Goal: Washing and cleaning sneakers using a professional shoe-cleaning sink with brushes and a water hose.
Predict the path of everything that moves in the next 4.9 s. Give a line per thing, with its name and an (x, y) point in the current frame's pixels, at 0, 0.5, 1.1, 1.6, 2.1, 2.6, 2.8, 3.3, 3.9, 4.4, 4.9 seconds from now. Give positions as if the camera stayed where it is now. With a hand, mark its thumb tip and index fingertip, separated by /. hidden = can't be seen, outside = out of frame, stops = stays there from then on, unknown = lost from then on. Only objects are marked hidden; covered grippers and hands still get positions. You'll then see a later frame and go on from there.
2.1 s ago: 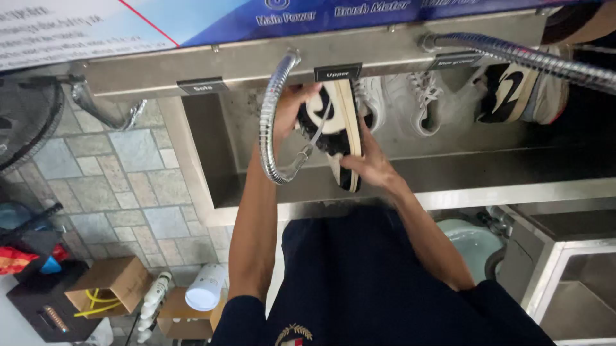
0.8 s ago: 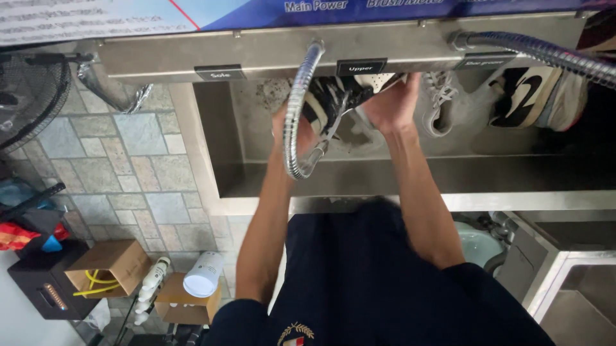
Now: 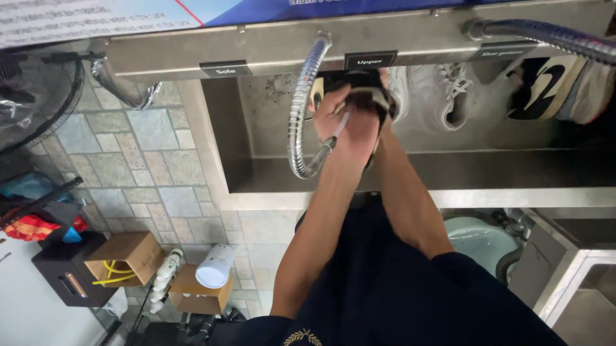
black and cream sneaker: (358, 101) (353, 101) (359, 104) (362, 102) (357, 105) (355, 104) (361, 106) (350, 112) (364, 107) (361, 109) (385, 106)
left hand: (344, 90)/(359, 66) (345, 94)/(349, 80) (391, 98)/(386, 96) (386, 105)/(381, 104) (381, 99)/(373, 98) (363, 104)/(356, 101) (380, 116)/(373, 108) (355, 134)/(356, 123) (355, 105)/(361, 93) (332, 88)/(335, 86) (395, 109)/(395, 108)
right hand: (379, 71)/(363, 64) (392, 78)/(393, 72) (392, 94)/(391, 88) (395, 101)/(395, 95) (391, 104)/(391, 89) (372, 103)/(367, 93) (393, 104)/(385, 87) (390, 69)/(342, 71) (380, 58)/(346, 64) (396, 62)/(361, 61) (412, 101)/(412, 91)

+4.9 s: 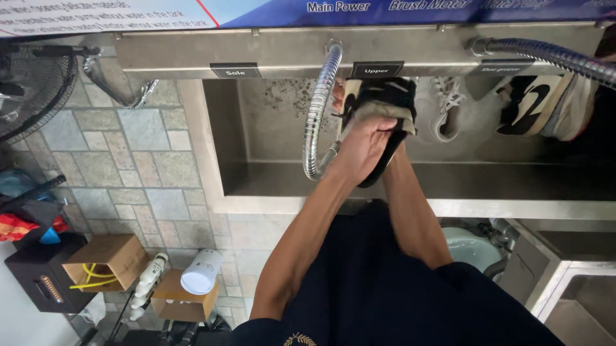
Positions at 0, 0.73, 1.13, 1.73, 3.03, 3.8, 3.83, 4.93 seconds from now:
black and cream sneaker: (378, 117) (355, 125) (373, 114) (362, 100) (358, 120) (394, 98) (389, 99) (366, 117)
left hand: (388, 121)/(389, 120) (358, 147)/(362, 139) (398, 128)/(404, 125) (356, 93)/(355, 91) (367, 148)/(368, 134) (412, 109)/(418, 102) (401, 110)/(407, 103) (319, 87)/(333, 78)
right hand: (403, 112)/(403, 102) (385, 100)/(372, 84) (369, 98)/(337, 89) (370, 61)/(333, 68) (387, 89)/(372, 93) (364, 93)/(341, 87) (364, 91)/(341, 85) (394, 64)/(366, 65)

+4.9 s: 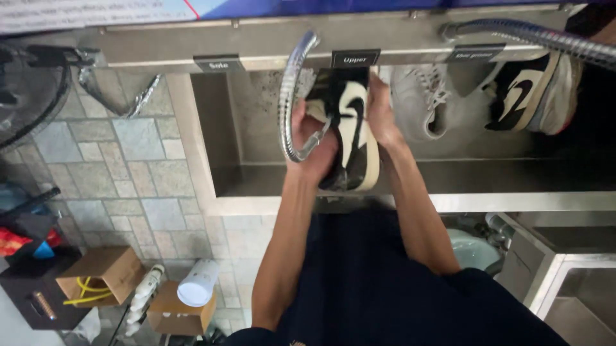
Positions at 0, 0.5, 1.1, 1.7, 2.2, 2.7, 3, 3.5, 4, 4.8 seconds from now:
black and cream sneaker: (348, 130) (346, 139) (334, 138) (336, 134) (344, 132) (347, 117) (357, 117) (361, 119) stops
left hand: (298, 103)/(313, 93) (312, 139)/(325, 130) (326, 142)/(329, 139) (332, 142)/(335, 134) (336, 116)/(341, 112) (304, 80)/(325, 83) (335, 95)/(335, 90) (352, 100)/(361, 91) (367, 89)/(368, 83) (323, 105)/(337, 102)
right hand: (376, 77)/(349, 78) (348, 120)/(351, 110) (340, 116)/(355, 87) (357, 124)/(359, 89) (367, 131)/(370, 99) (381, 84)/(352, 85) (392, 77)/(361, 80) (383, 119)/(366, 111) (381, 102)/(347, 95) (355, 97)/(322, 97)

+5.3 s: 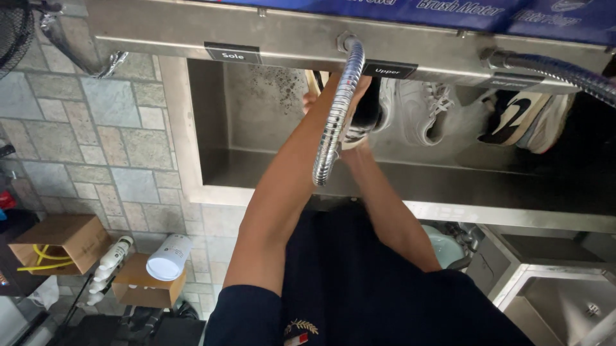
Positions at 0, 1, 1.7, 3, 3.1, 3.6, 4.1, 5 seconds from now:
left hand: (355, 71)/(358, 81) (360, 46)/(355, 42) (378, 56)/(378, 46) (329, 113)/(333, 102) (364, 94)/(369, 81) (382, 75)/(392, 59) (377, 71)/(385, 54) (377, 68)/(376, 58)
right hand: (346, 92)/(321, 95) (383, 96)/(354, 88) (387, 102)/(355, 88) (369, 95)/(344, 75) (370, 99)/(341, 80) (385, 95)/(361, 73) (390, 99)/(364, 73) (385, 103)/(363, 83)

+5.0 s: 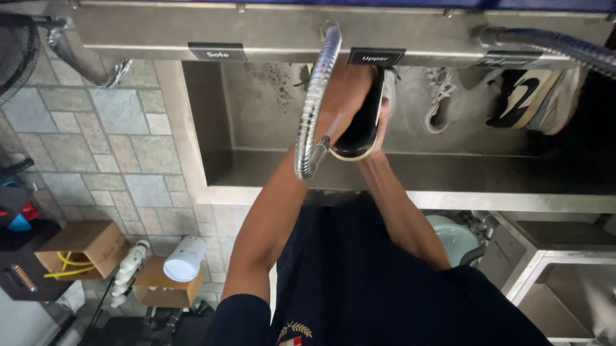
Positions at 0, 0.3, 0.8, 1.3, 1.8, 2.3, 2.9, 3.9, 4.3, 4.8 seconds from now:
black and cream sneaker: (360, 111) (361, 104) (368, 100) (364, 102) (360, 107) (371, 105) (365, 111) (370, 103) (367, 108) (365, 103)
left hand: (378, 67)/(377, 56) (383, 65)/(380, 58) (383, 72)/(374, 74) (372, 86)/(367, 86) (367, 89)/(367, 87) (376, 78)/(371, 78) (371, 89)/(368, 81) (373, 81)/(374, 71) (372, 83)/(371, 78) (365, 77)/(363, 78)
right hand: (388, 101)/(365, 82) (385, 90)/(350, 73) (378, 83)/(348, 66) (388, 87)/(364, 67) (387, 111)/(367, 99) (393, 92)/(373, 76) (390, 107)/(377, 109) (397, 90)/(382, 81) (394, 91)/(371, 82) (394, 88)/(368, 84)

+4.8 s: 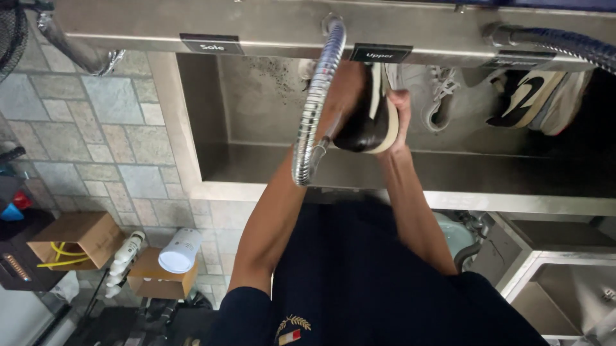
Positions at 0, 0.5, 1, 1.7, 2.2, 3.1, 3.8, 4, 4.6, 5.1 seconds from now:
black and cream sneaker: (364, 106) (372, 108) (356, 106) (373, 105) (364, 114) (345, 116) (392, 124) (436, 98) (532, 86) (517, 97)
left hand: (364, 80)/(361, 81) (324, 104)/(337, 85) (338, 73)/(338, 54) (385, 109)/(391, 91) (376, 129)/(382, 114) (327, 127)/(326, 106) (394, 158)/(382, 124) (454, 87)/(445, 76) outside (475, 87)/(450, 75)
right hand: (393, 91)/(367, 87) (394, 85)/(371, 73) (364, 85)/(335, 78) (352, 96)/(341, 113) (396, 123)/(378, 120) (374, 139)/(369, 95) (427, 126)/(396, 122) (474, 144)/(451, 114) (537, 104)/(533, 90) (569, 81)/(539, 70)

